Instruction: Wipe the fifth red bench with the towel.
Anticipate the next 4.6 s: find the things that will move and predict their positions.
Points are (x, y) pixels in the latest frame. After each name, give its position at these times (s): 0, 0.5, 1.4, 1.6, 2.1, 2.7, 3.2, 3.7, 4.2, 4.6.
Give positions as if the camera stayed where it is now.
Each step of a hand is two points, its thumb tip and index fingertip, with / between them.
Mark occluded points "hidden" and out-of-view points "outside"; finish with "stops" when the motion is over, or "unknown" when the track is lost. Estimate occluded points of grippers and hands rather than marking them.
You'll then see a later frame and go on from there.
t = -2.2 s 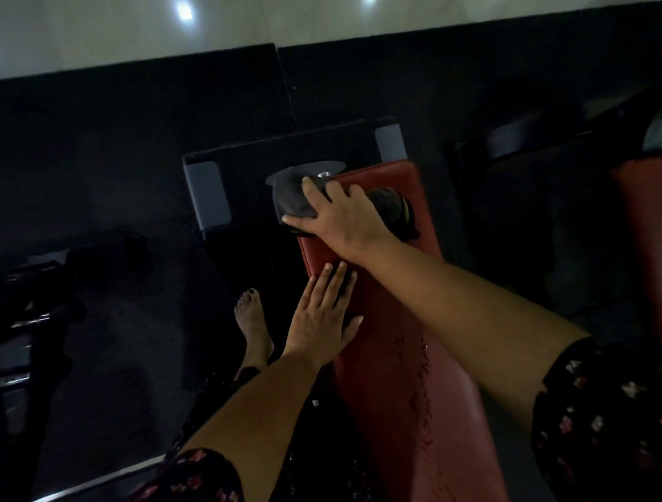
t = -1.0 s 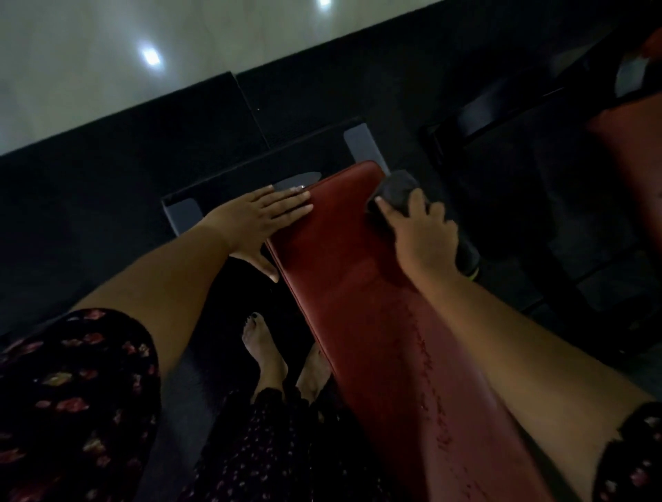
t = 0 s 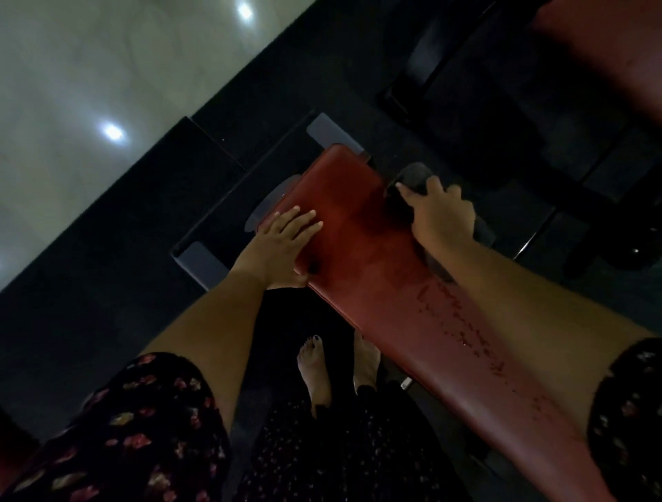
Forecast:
dark grey folded towel: (437, 217) (362, 319) (380, 328) (375, 358) (460, 250) (385, 367) (475, 275) (415, 357) (451, 337) (494, 297)
left hand: (311, 275)/(319, 219) (316, 259)/(325, 217) (337, 262)/(348, 221) (346, 262)/(360, 222) (354, 267)/(374, 234) (367, 268)/(376, 237) (383, 266)/(391, 235) (393, 268)/(406, 242) (401, 275)/(410, 249) (405, 278)/(418, 255)
right hand: (419, 212)/(401, 178) (341, 334)/(324, 305) (354, 349)/(346, 310) (344, 372)/(334, 351) (447, 238)/(439, 206) (349, 387)/(354, 350) (463, 262)/(452, 225) (374, 377)/(386, 330) (431, 327)/(425, 292) (489, 282)/(495, 247)

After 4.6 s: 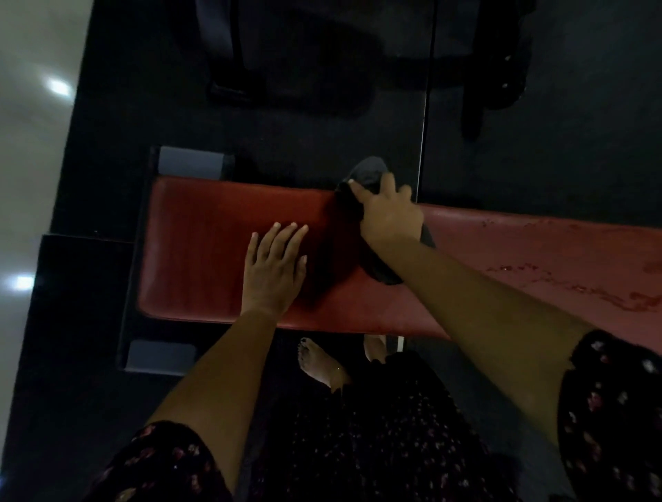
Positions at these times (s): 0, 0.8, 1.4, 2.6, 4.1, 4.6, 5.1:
dark grey folded towel: (384, 217) (394, 334) (414, 252) (451, 274) (484, 362) (507, 238) (514, 338)
left hand: (300, 255)/(298, 226) (312, 260)/(307, 234) (331, 248)/(335, 218) (360, 262)/(355, 231) (427, 268)/(433, 238) (429, 268)/(430, 240) (461, 267)/(467, 229)
right hand: (371, 208)/(356, 175) (372, 328)/(358, 308) (395, 249)/(383, 210) (429, 277)/(414, 236) (463, 392)/(462, 329) (494, 223)/(483, 191) (491, 352)/(500, 301)

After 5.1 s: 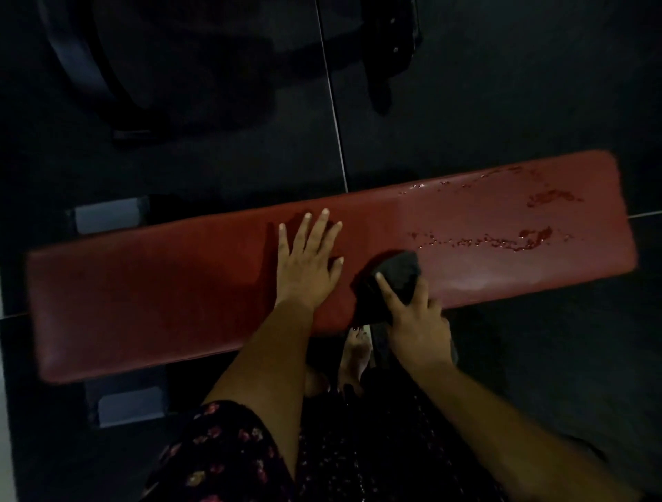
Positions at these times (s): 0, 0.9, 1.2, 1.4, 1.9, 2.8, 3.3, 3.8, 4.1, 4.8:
dark grey folded towel: (405, 311) (393, 221) (428, 296) (443, 330) (424, 223) (463, 271) (474, 257) (502, 291) (488, 209) (539, 321)
left hand: (339, 255)/(334, 217) (345, 253)/(339, 217) (345, 252)/(338, 216) (349, 254)/(345, 220) (370, 248)/(365, 213) (397, 245)/(398, 203) (408, 226)/(414, 190) (424, 245)/(430, 206) (419, 246)/(426, 209) (465, 228)/(470, 193)
right hand: (391, 328)/(383, 278) (378, 212)/(378, 170) (407, 307)/(406, 258) (426, 356)/(424, 296) (407, 209)/(397, 174) (442, 263)/(443, 221) (459, 251)/(466, 206) (482, 282)/(490, 240) (473, 194)/(467, 160) (530, 328)/(523, 278)

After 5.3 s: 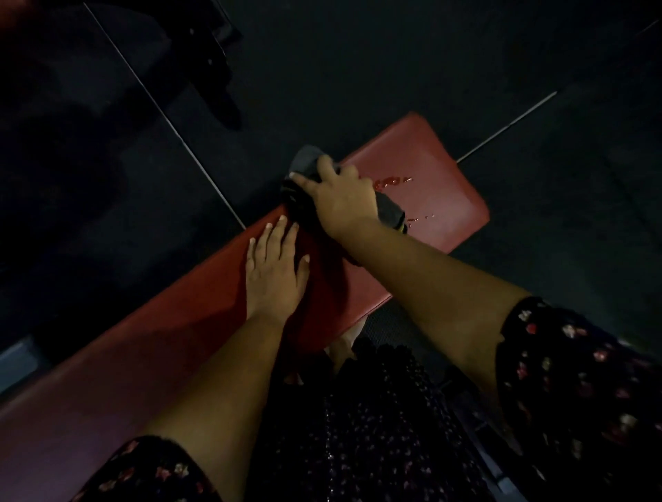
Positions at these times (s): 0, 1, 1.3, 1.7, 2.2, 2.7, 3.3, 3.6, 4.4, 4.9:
dark grey folded towel: (343, 203) (391, 208) (384, 183) (459, 273) (415, 170) (468, 249) (444, 160) (441, 158) (492, 191) (471, 169)
left hand: (301, 256)/(288, 225) (342, 249)/(321, 212) (351, 245)/(334, 206) (362, 219)/(352, 180) (361, 218)/(350, 187) (384, 209)/(379, 172) (384, 211)/(379, 173) (382, 211)/(379, 173) (408, 187)/(416, 153) (405, 188)/(416, 155)
right hand: (320, 196)/(296, 165) (365, 204)/(343, 176) (374, 180)/(354, 143) (452, 297)/(428, 247) (392, 164)/(370, 133) (456, 271)/(449, 215) (422, 148)/(404, 113) (430, 148)/(425, 100) (482, 179)/(484, 137) (468, 169)/(452, 133)

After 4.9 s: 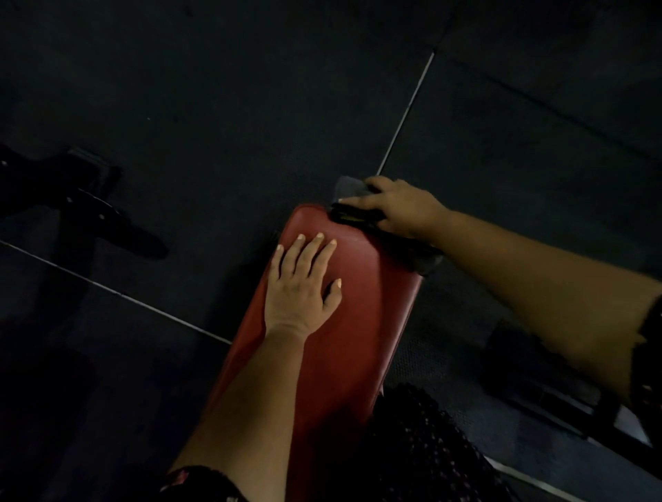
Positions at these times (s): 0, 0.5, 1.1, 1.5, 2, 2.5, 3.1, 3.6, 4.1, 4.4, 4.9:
dark grey folded towel: (385, 223) (378, 223) (424, 315) (407, 394) (388, 409) (377, 433) (365, 461) outside outside outside outside
left hand: (333, 279)/(325, 240) (333, 278)/(324, 241) (372, 323)/(377, 288) (370, 325)/(373, 290) (345, 395)/(348, 358) (320, 463)/(323, 419) (315, 468)/(321, 430) (312, 474)/(319, 441) outside outside outside
right hand: (382, 223)/(347, 199) (369, 217)/(337, 193) (425, 295)/(446, 257) (393, 378)/(419, 335) (378, 401)/(407, 363) (374, 417)/(399, 375) (363, 442)/(385, 401) (349, 481)/(372, 439) outside outside outside

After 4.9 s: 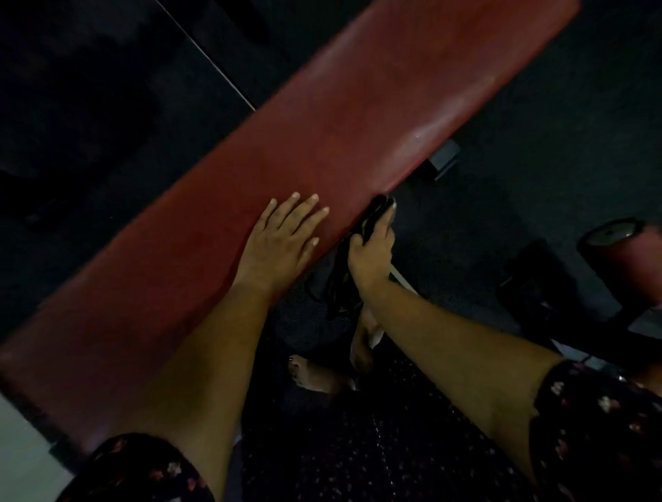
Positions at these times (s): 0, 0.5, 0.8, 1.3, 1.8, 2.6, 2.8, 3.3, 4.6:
dark grey folded towel: (354, 254) (323, 278) (263, 350) (242, 354) (317, 278) (237, 321) (192, 366) (154, 384) outside
left hand: (309, 235)/(317, 206) (265, 264)/(274, 234) (248, 275)/(258, 244) (183, 337)/(184, 305) (140, 367)/(125, 337) (118, 409)/(93, 383) (100, 417)/(75, 398) (77, 446)/(52, 438) (124, 394)/(76, 410)
right hand: (356, 235)/(392, 205) (328, 262)/(364, 230) (258, 337)/(289, 292) (238, 348)/(273, 310) (326, 311)/(292, 315) (245, 355)/(233, 353) (202, 407)/(180, 405) (175, 431)/(158, 428) (10, 424)/(2, 426)

